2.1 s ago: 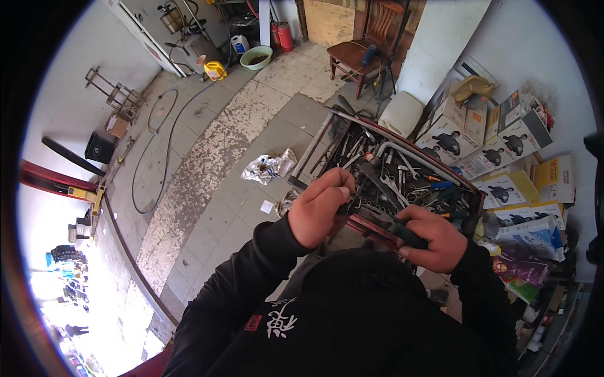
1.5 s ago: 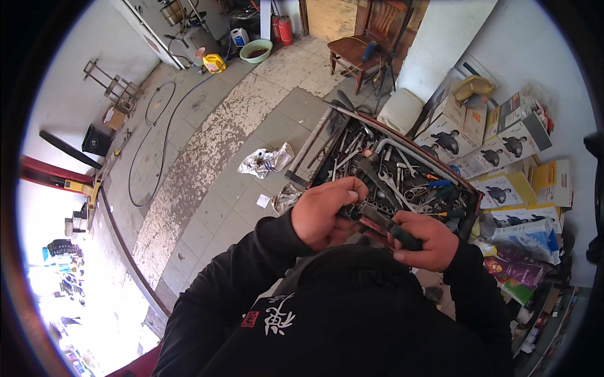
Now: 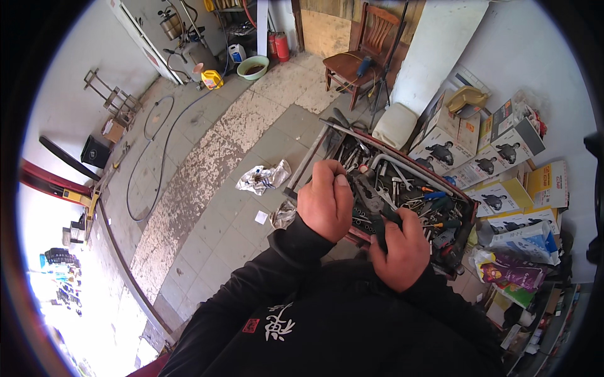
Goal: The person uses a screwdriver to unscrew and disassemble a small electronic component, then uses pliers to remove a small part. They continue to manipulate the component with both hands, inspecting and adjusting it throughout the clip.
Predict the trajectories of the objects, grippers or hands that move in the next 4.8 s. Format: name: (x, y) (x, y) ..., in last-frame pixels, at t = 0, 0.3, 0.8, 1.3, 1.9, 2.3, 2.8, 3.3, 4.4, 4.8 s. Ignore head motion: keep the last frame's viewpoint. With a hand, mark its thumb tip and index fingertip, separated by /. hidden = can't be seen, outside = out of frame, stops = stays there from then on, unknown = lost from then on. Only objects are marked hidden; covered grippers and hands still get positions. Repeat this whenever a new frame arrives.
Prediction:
pliers with dark green handles: (376, 207) (374, 207) (372, 216) (371, 218) (367, 218) (371, 215) (384, 202) (385, 207) (387, 216) (386, 221)
left hand: (341, 178)/(340, 172) (343, 174)/(343, 170) (338, 175)/(339, 169) (323, 172)/(327, 163) (324, 168)/(328, 164) (331, 171)/(338, 171) (343, 169)/(345, 168) (338, 169)/(344, 172) (337, 167)/(352, 171) (335, 169)/(352, 175)
right hand: (379, 239)/(385, 218) (372, 237)/(383, 230) (367, 255)/(375, 247) (372, 267)/(365, 256) (365, 262)/(362, 248) (374, 248)/(387, 242) (395, 236)/(403, 226) (387, 238)/(399, 230) (398, 257)/(402, 247) (390, 259)/(397, 250)

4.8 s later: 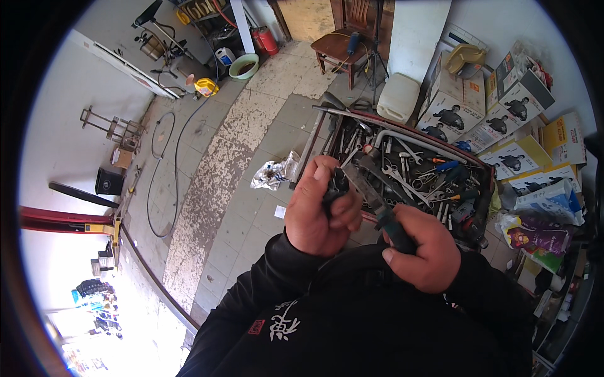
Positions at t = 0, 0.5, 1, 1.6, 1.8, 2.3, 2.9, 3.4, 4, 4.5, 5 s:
pliers with dark green handles: (381, 212) (381, 206) (374, 196) (362, 190) (363, 190) (362, 195) (386, 189) (380, 205) (374, 202) (389, 192) (392, 203)
small black and orange electronic component: (336, 186) (338, 184) hidden hidden hidden hidden (362, 185) (352, 202) (353, 201) (375, 183) (376, 184)
left hand: (314, 165)/(335, 167) (319, 166)/(332, 170) (339, 162)/(344, 166) (335, 161)/(337, 163) (332, 162)/(334, 162) (332, 169)/(336, 166) (353, 200)/(352, 175) (337, 220)/(337, 194) (334, 215)/(338, 188) (361, 188)/(362, 176) (387, 175)/(391, 180)
right hand: (390, 254)/(398, 243) (394, 254)/(392, 246) (373, 240)/(362, 214) (364, 235)/(365, 218) (359, 231)/(367, 214) (359, 234)/(360, 223) (382, 236)/(372, 218) (379, 248)/(367, 223) (371, 237)/(365, 197) (373, 216)/(376, 204) (387, 222)/(392, 212)

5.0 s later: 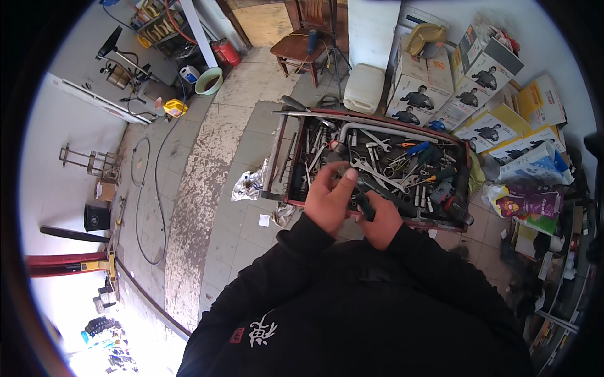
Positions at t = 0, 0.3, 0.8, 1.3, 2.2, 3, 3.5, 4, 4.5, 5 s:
pliers with dark green handles: (361, 196) (361, 198) (370, 187) (391, 188) (399, 183) hidden hidden hidden hidden hidden
small black and orange electronic component: (338, 181) (337, 180) (335, 178) (333, 177) (306, 167) (313, 176) (297, 182) (292, 204) (305, 216) (289, 216)
small metal strip: hidden hidden hidden hidden (318, 186) (336, 189) (348, 191) (350, 209) (337, 217) (369, 197)
left hand: (347, 170)/(353, 175) (348, 172)/(353, 186) (344, 160)/(361, 170) (319, 169)/(337, 162) (290, 162)/(306, 156) (299, 170)/(314, 159) (282, 177)/(297, 166) (282, 196)/(296, 190) (323, 217)/(315, 202) (290, 213)/(290, 206)
right hand: (358, 216)/(362, 205) (356, 211)/(365, 207) (365, 208)/(372, 206) (381, 214)/(382, 211) (404, 197)/(415, 182) (329, 195)/(337, 188) (350, 194)/(342, 192) (358, 195)/(350, 199) (345, 220)/(343, 215) (375, 198)/(375, 197)

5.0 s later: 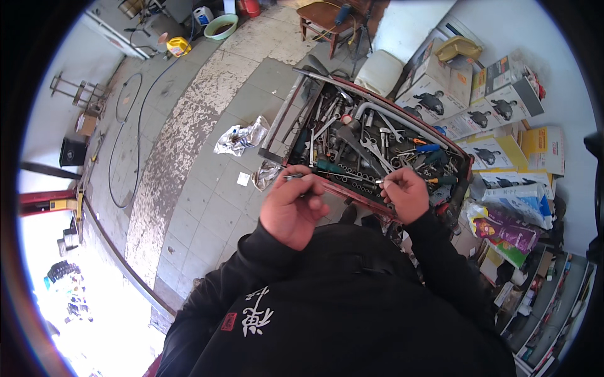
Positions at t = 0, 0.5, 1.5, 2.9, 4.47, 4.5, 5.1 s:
small black and orange electronic component: (300, 183) (318, 184) (363, 181) (256, 169) (235, 173) (242, 172) (368, 296)
small metal strip: (379, 182) (406, 178) (440, 173) (297, 192) (341, 190) (346, 195) hidden
left hand: (304, 180)/(304, 172) (318, 175)/(322, 169) (354, 169)/(367, 166) (240, 164)/(258, 156) (216, 172)/(236, 165) (223, 169)/(243, 163) (362, 293)/(376, 284)
right hand: (386, 185)/(385, 184) (468, 200)/(468, 200) (446, 172)/(445, 172) (306, 191)/(311, 190) (340, 183)/(341, 182) (345, 194)/(346, 193) (357, 306)/(359, 301)

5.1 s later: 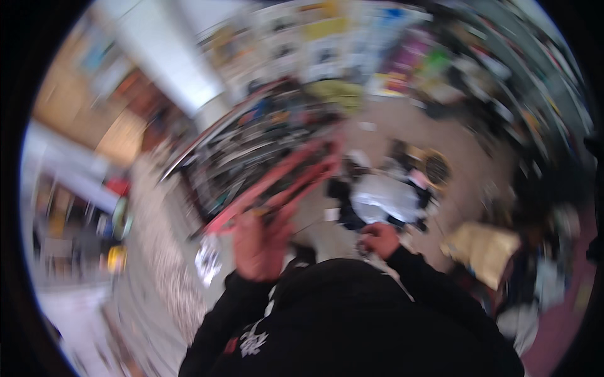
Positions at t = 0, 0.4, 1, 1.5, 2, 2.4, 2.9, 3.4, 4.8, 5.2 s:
small black and orange electronic component: (263, 216) (410, 244) (432, 257) (401, 262) (308, 249) (242, 216) (203, 196) (215, 228) (207, 262) (184, 225)
left hand: (245, 219)/(257, 203) (405, 237)/(411, 234) (432, 248)/(434, 247) (399, 260)/(395, 252) (312, 259)/(302, 231) (248, 232)/(236, 203) (205, 197)/(205, 186) (220, 223)/(218, 217) (210, 255)/(210, 251) (187, 219)/(189, 210)
right hand: (364, 238)/(362, 233) (424, 284)/(422, 282) (467, 287)/(467, 288) (411, 272)/(409, 265) (317, 263)/(312, 239) (251, 223)/(241, 203) (263, 195)/(257, 185) (288, 127)/(285, 122) (283, 107)/(280, 107) (261, 123)/(262, 117)

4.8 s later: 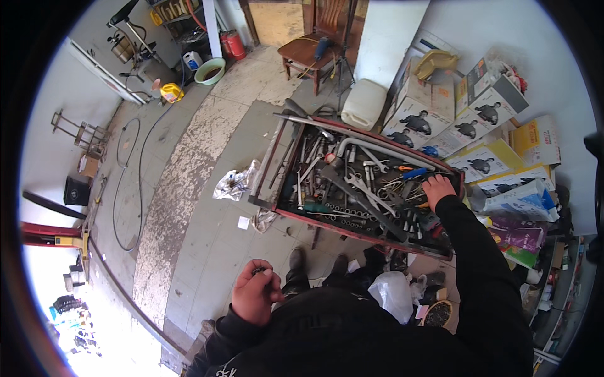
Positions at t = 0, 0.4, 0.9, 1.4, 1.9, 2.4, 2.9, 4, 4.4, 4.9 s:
small black and orange electronic component: (260, 273) (278, 240) (274, 260) (278, 269) (294, 294) (295, 290) (297, 293) (301, 292) (296, 278) (288, 286)
long screwdriver with dark handle: hidden (416, 214) (351, 264) (353, 273) (356, 311) (359, 309) (360, 309) (364, 312) (358, 303) (356, 303)
left hand: (268, 272)/(271, 267) (289, 245)/(296, 230) (286, 268)/(298, 249) (291, 277)/(299, 262) (305, 299)/(301, 291) (309, 296)/(307, 291) (309, 295)/(297, 300) (312, 299)/(303, 302) (313, 287)/(309, 290) (293, 263)/(303, 286)
right hand: (430, 193)/(428, 189) (422, 226)/(426, 220) (374, 280)/(374, 263) (376, 287)/(378, 270) (372, 327)/(380, 315) (373, 326)/(380, 313) (373, 323)/(380, 310) (376, 326)/(389, 316) (371, 321)/(384, 309) (372, 321)/(384, 312)

